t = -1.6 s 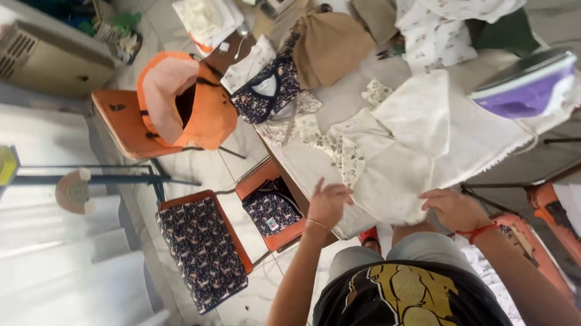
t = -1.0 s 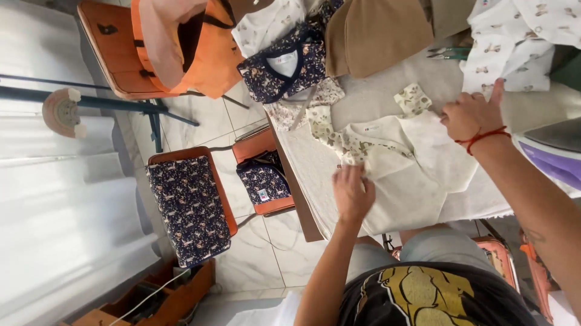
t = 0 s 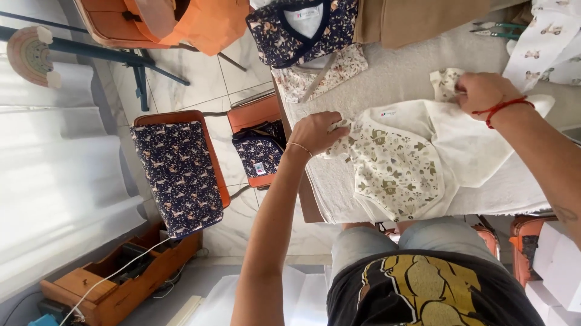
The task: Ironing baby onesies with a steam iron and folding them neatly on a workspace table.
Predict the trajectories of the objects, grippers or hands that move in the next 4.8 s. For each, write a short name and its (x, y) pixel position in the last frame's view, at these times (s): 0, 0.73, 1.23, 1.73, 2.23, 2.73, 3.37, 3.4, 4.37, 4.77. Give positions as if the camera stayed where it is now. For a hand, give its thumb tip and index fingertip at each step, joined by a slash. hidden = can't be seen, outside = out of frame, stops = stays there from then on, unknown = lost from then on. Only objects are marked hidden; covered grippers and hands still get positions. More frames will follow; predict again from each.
cream onesie with green animal print: (401, 163) (397, 136) stops
purple and white steam iron: outside outside outside outside (394, 134) (390, 119) (372, 119) (372, 120) (573, 175) (579, 152)
left hand: (346, 127)/(335, 132) (355, 179)/(365, 173) (415, 199)/(407, 197) (438, 192)/(445, 158) (360, 183)/(347, 161) (352, 186)/(334, 166) (333, 190)/(313, 173) (332, 190)/(313, 173) (378, 208)/(372, 199) (409, 215)/(399, 209)
right hand: (463, 91)/(464, 89) (479, 163)/(459, 155) unknown

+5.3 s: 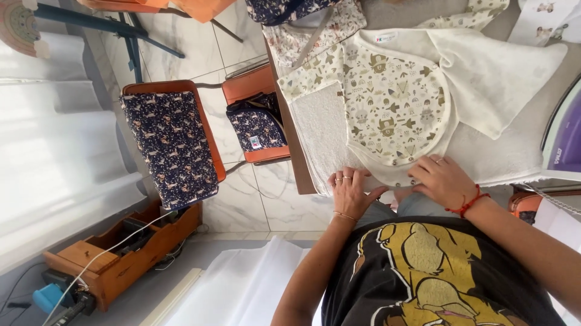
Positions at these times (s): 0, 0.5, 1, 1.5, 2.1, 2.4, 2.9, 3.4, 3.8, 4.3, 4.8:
cream onesie with green animal print: (398, 104) (395, 105) (395, 100) (396, 98) (396, 98) (395, 97) (396, 99) (398, 91) stops
left hand: (386, 188)/(365, 175) (385, 185)/(382, 183) (391, 162)/(383, 162) (393, 164)/(384, 164) (395, 162)/(385, 163) (392, 162)/(384, 161) (418, 171)/(424, 165) (366, 136)/(376, 132) (377, 147)/(374, 140) (429, 165)/(425, 159) (425, 164)/(424, 158)
right hand: (413, 190)/(412, 175) (439, 184)/(427, 172) (408, 164)/(415, 159) (409, 159)/(414, 157) (411, 157)/(417, 156) (413, 156)/(416, 157) (542, 67)/(549, 63) (395, 138)/(395, 110) (443, 160)/(448, 159) (432, 167)/(434, 160) (432, 170)/(433, 165)

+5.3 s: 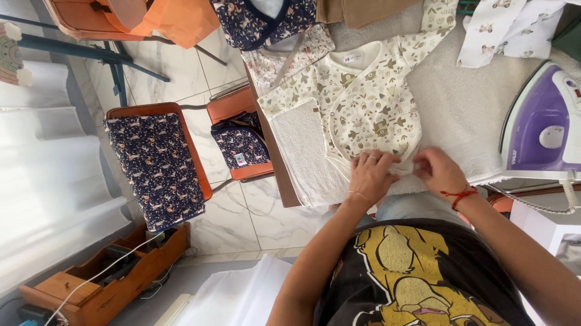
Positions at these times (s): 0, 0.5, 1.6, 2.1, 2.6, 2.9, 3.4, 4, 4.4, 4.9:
cream onesie with green animal print: (372, 109) (370, 110) (373, 134) (371, 133) (376, 137) (357, 138) (357, 138) (357, 138) (357, 138) (367, 136)
purple and white steam iron: (542, 125) (542, 125) (542, 125) (542, 125) (428, 161) (386, 123) (372, 129) (363, 167) (501, 147) (496, 141)
left hand: (397, 178)/(396, 162) (361, 185)/(358, 178) (330, 132)/(327, 132) (368, 88)/(378, 84) (420, 81)/(416, 66) (414, 58)/(413, 55) (304, 176)/(300, 176) (305, 181)/(298, 187) (322, 161)/(319, 162) (322, 140)/(323, 138)
right hand: (413, 172)/(414, 166) (399, 183)/(406, 173) (416, 150)/(418, 145) (534, 133)/(550, 137) (429, 168)/(451, 135) (378, 119)/(400, 96) (368, 126)/(389, 102) (353, 164)/(367, 138) (496, 143)/(511, 113) (342, 138)/(334, 135)

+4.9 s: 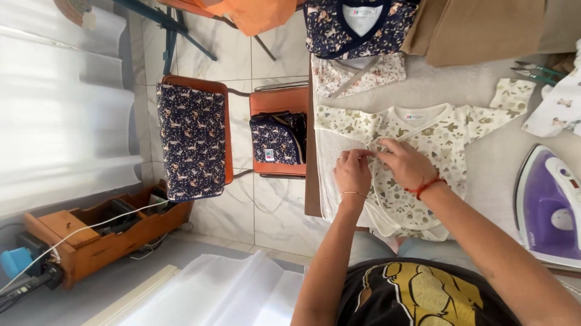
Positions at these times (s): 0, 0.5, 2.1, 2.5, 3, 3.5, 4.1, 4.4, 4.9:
cream onesie with green animal print: (418, 168) (414, 164) (438, 126) (408, 172) outside outside (552, 86) stops
left hand: (366, 158)/(368, 157) (365, 156)/(358, 155) (277, 160)/(268, 152) (313, 223)/(310, 217) (346, 182)/(327, 178) (514, 167)/(500, 165) outside outside outside
right hand: (388, 162)/(381, 157) (370, 155)/(374, 152) unknown

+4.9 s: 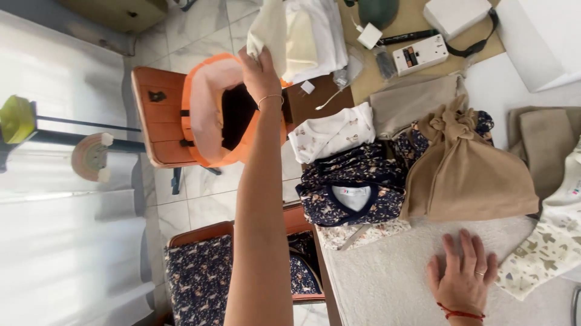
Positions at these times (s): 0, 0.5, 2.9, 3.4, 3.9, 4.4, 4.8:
purple and white steam iron: (577, 308) (577, 308) outside (474, 314) (466, 310) (421, 295) (429, 295)
cream footed baby pants: (269, 32) outside outside outside outside outside outside
left hand: (262, 50)/(257, 50) (366, 301)/(362, 285) (358, 280)/(350, 270) (353, 275)/(351, 270) (336, 278)/(335, 271) (334, 302)/(335, 294) outside
right hand: (434, 255)/(447, 237) (455, 270)/(459, 255) outside outside/(449, 319) outside/(436, 313) (403, 318)/(396, 291) (408, 307)/(407, 285)

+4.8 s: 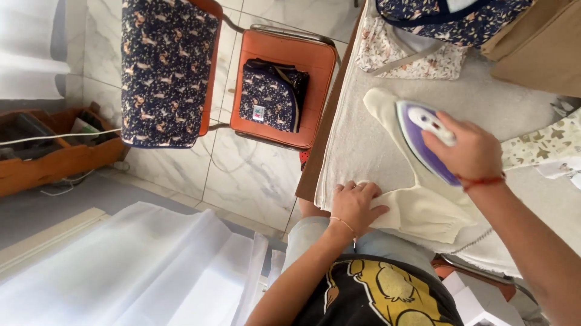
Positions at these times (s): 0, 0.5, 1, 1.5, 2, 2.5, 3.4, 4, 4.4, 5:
purple and white steam iron: (431, 140) (444, 168) (520, 209) (567, 249) (568, 256) (570, 262) (546, 248) (443, 216) (425, 218) (426, 219)
cream footed baby pants: (431, 195) (423, 197) (436, 194) (453, 200) (507, 175) (460, 187) (453, 184) (460, 182) stops
left hand: (385, 205)/(374, 194) (344, 206)/(323, 191) (327, 187)/(317, 183) (350, 201)/(333, 196) (379, 152)/(360, 149) (350, 187)/(341, 178) (423, 217)/(418, 216) (336, 193)/(327, 185) (326, 188)/(319, 186) (313, 183)/(311, 180)
right hand: (425, 133)/(436, 114) (434, 160)/(443, 138) (503, 187)/(517, 168) (534, 237)/(552, 242) (574, 200)/outside (496, 238)/(515, 227) (549, 250)/(562, 242) (425, 228)/(427, 202) (415, 231)/(420, 205) (423, 221)/(441, 200)

